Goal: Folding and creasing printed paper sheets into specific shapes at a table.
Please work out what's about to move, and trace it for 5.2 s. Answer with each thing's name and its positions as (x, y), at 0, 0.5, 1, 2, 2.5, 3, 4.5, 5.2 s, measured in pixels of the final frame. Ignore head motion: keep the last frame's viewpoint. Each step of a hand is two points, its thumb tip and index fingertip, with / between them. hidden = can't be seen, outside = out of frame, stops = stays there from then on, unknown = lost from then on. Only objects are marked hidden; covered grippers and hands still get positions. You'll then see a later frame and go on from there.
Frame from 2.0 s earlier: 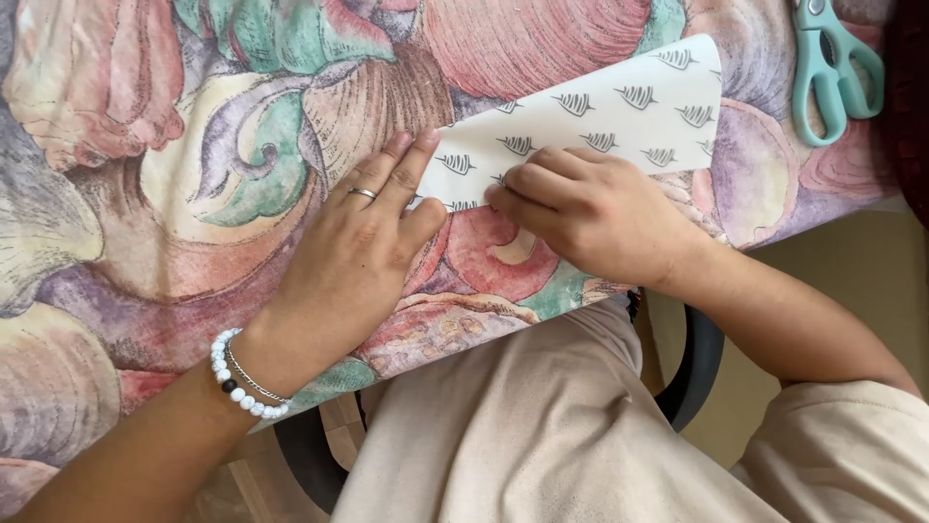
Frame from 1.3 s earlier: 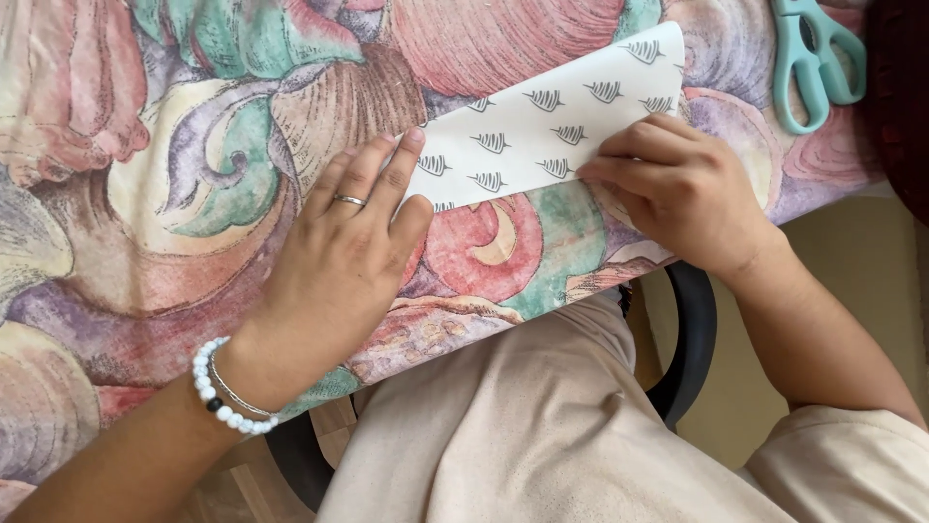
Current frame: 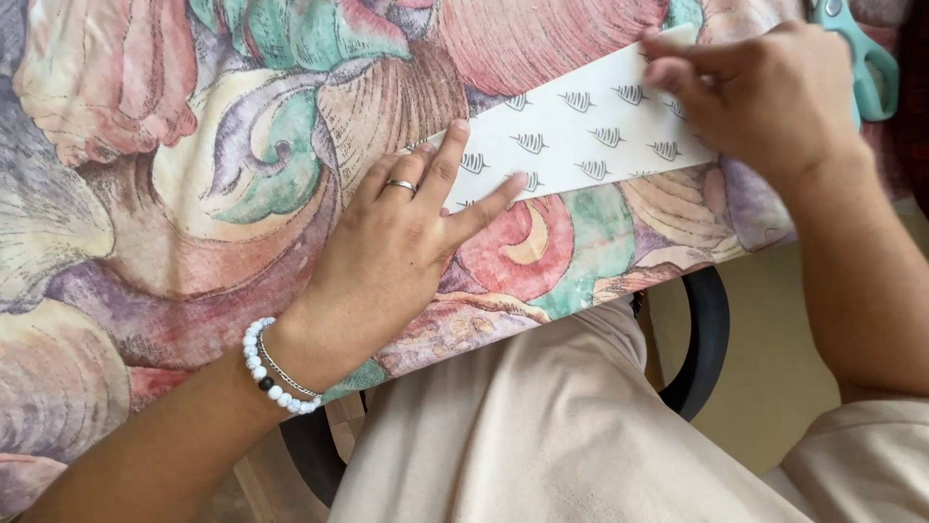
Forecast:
folded leaf-print paper wrapper: (549, 137) (556, 139) (563, 128) (568, 131) (553, 129) (552, 132) stops
left hand: (411, 219)/(523, 175) (473, 221)/(514, 200) (488, 190)/(513, 190) (474, 192)/(545, 157) (483, 197)/(537, 158) (475, 203)/(572, 171) (431, 255)/(445, 169) (461, 213)/(455, 125)
right hand: (653, 56)/(663, 42) (632, 174)/(628, 173) (667, 167)/(663, 160) (664, 159)/(664, 172) (540, 133)/(529, 78) (669, 58)/(732, 66) (653, 82)/(655, 45) (602, 73)/(609, 55)

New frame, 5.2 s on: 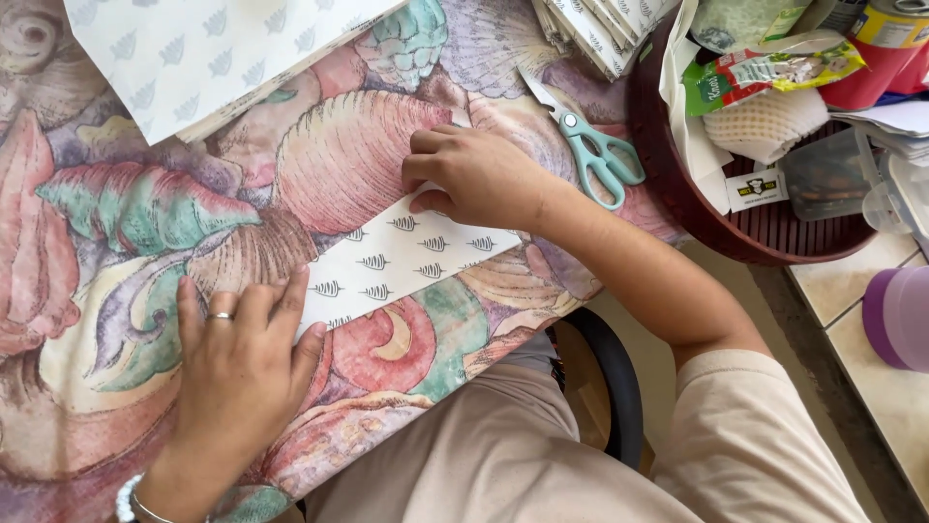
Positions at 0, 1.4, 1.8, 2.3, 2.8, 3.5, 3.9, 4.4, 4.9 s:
folded leaf-print paper wrapper: (389, 259) outside hidden hidden hidden hidden hidden hidden hidden
printed paper sheet with gray logo: (211, 51) (211, 51) (211, 51) outside (228, 5) outside outside outside (142, 124)
small white bottle: hidden outside outside outside outside outside outside outside (209, 7)
left hand: (321, 338)/(301, 270) (201, 286)/(162, 256) outside outside (150, 51)/outside (109, 39)/(72, 27) (101, 33)/(69, 39) (197, 80)/(182, 56) outside
right hand: (413, 205)/(415, 191) outside outside (207, 71)/(204, 65) (206, 21)/(246, 37) (184, 71)/(179, 14) (192, 60)/(206, 44) outside (197, 206)/(111, 46)

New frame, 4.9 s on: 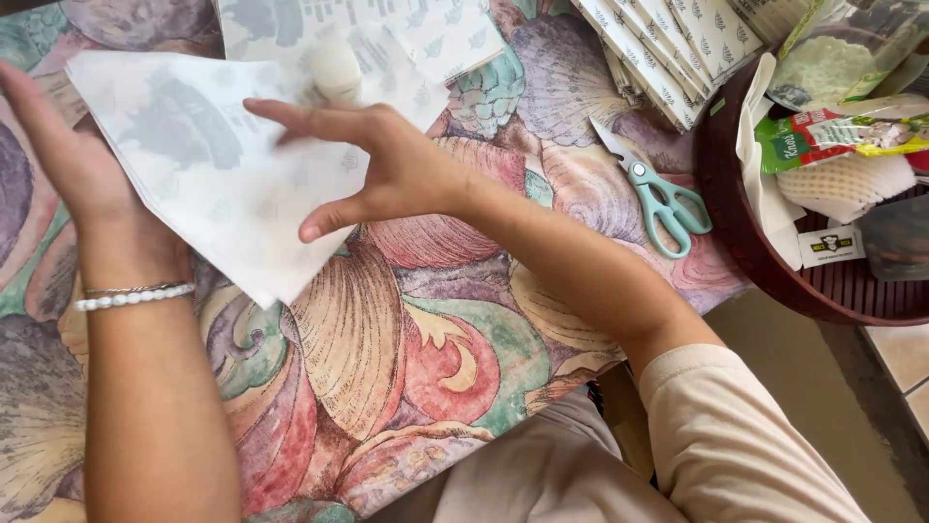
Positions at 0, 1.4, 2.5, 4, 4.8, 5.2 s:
printed paper sheet with gray logo: (254, 160) (273, 276) (307, 241) (300, 211) (280, 238) (243, 264)
small white bottle: (334, 70) (375, 43) stops
left hand: (3, 76)/(157, 14) (90, 270)/(83, 259) (158, 286)/(123, 241) (174, 279)/(148, 237) (155, 287)/(155, 257) (157, 293)/(161, 264)
right hand: (308, 241)/(257, 105) (430, 214)/(416, 104) (449, 197)/(485, 83) (433, 184)/(479, 71) (351, 192)/(348, 132) (311, 160)/(310, 155)

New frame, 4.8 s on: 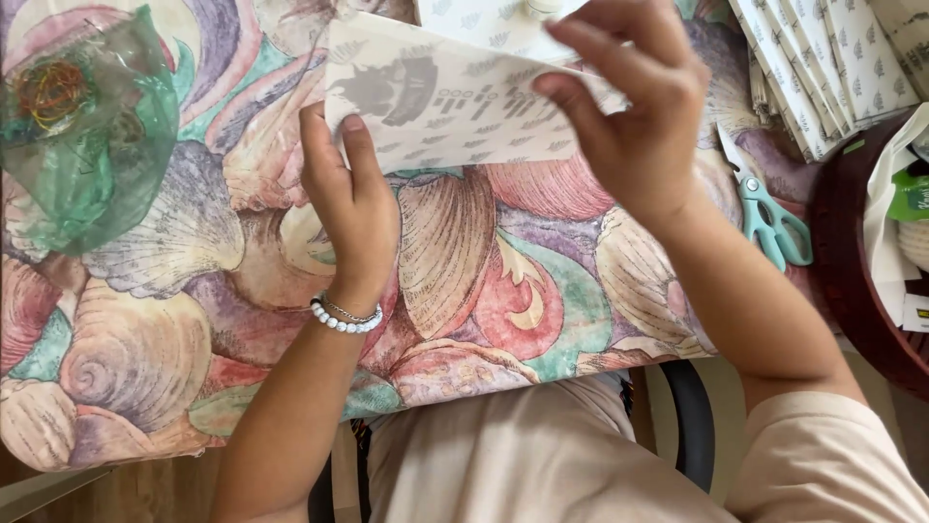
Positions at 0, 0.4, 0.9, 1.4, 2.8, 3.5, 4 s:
printed paper sheet with gray logo: (464, 99) (444, 102) (480, 224) (487, 241) stops
left hand: (348, 119)/(350, 99) (344, 126)/(348, 109) (383, 214)/(346, 161) (404, 152)/(418, 147) (389, 150)/(388, 177) (388, 142)/(384, 173) (404, 145)/(397, 160)
right hand: (532, 78)/(547, 27) (504, 47)/(503, 44) (505, 116)/(496, 118) (484, 152)/(483, 156) (489, 179)/(477, 170) (494, 172)/(451, 163) (495, 164)/(442, 157)

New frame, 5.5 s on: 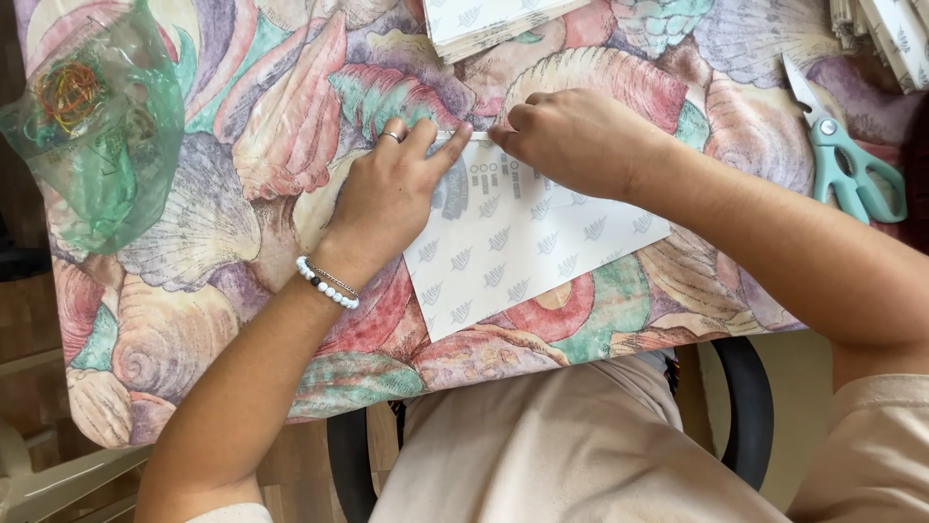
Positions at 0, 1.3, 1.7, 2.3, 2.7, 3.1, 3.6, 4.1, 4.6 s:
left hand: (410, 164)/(465, 125) (430, 170)/(478, 131) (423, 172)/(484, 133) (427, 168)/(486, 132) (411, 169)/(488, 134) (443, 170)/(471, 138) (482, 168)/(513, 136) (478, 174)/(520, 135) (481, 182)/(526, 140)
right hand: (534, 144)/(497, 132) (621, 135)/(585, 130) (616, 145)/(571, 137) (627, 125)/(526, 126) (604, 141)/(534, 131) (603, 156)/(544, 144) (607, 153)/(602, 154) (608, 152)/(613, 154) (601, 151)/(613, 153)

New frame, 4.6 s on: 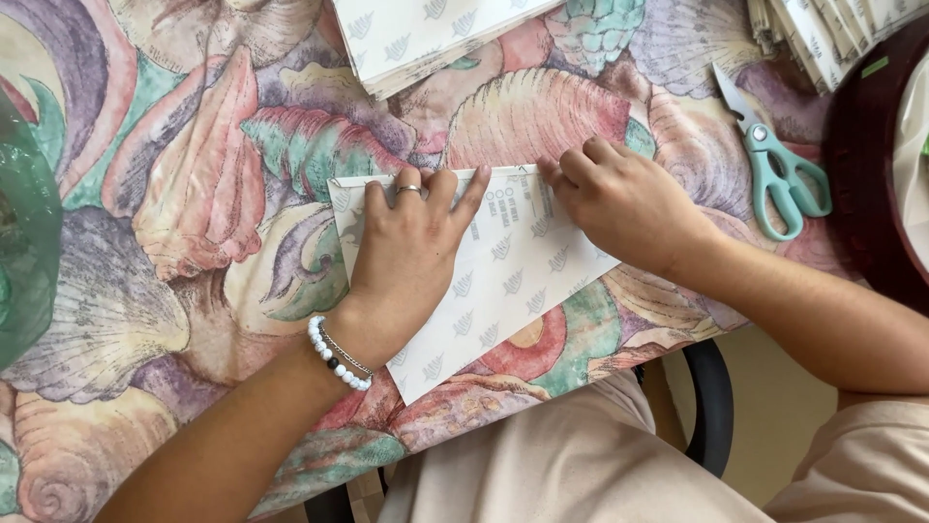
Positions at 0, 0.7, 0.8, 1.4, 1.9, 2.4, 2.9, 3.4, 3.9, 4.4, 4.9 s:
printed paper sheet with gray logo: (479, 261) (476, 264) (476, 265) (479, 260) (459, 266) (473, 262) (476, 261) (578, 216) (625, 197) (612, 243) (579, 260)
left hand: (438, 227)/(480, 178) (447, 214)/(491, 172) (447, 213)/(489, 174) (438, 213)/(488, 168) (368, 240)/(362, 182) (374, 238)/(368, 183) (501, 209)/(509, 154) (535, 198)/(536, 167) (539, 255)/(521, 231) (428, 350)/(372, 180) (437, 242)/(446, 228)
right hand: (560, 183)/(571, 183) (564, 191)/(529, 171) (568, 191)/(532, 173) (611, 180)/(573, 148) (530, 203)/(479, 167) (639, 185)/(612, 174) (685, 198)/(658, 164) (693, 227)/(787, 134) (613, 249)/(676, 190) (696, 250)/(647, 121) (556, 215)/(486, 173)

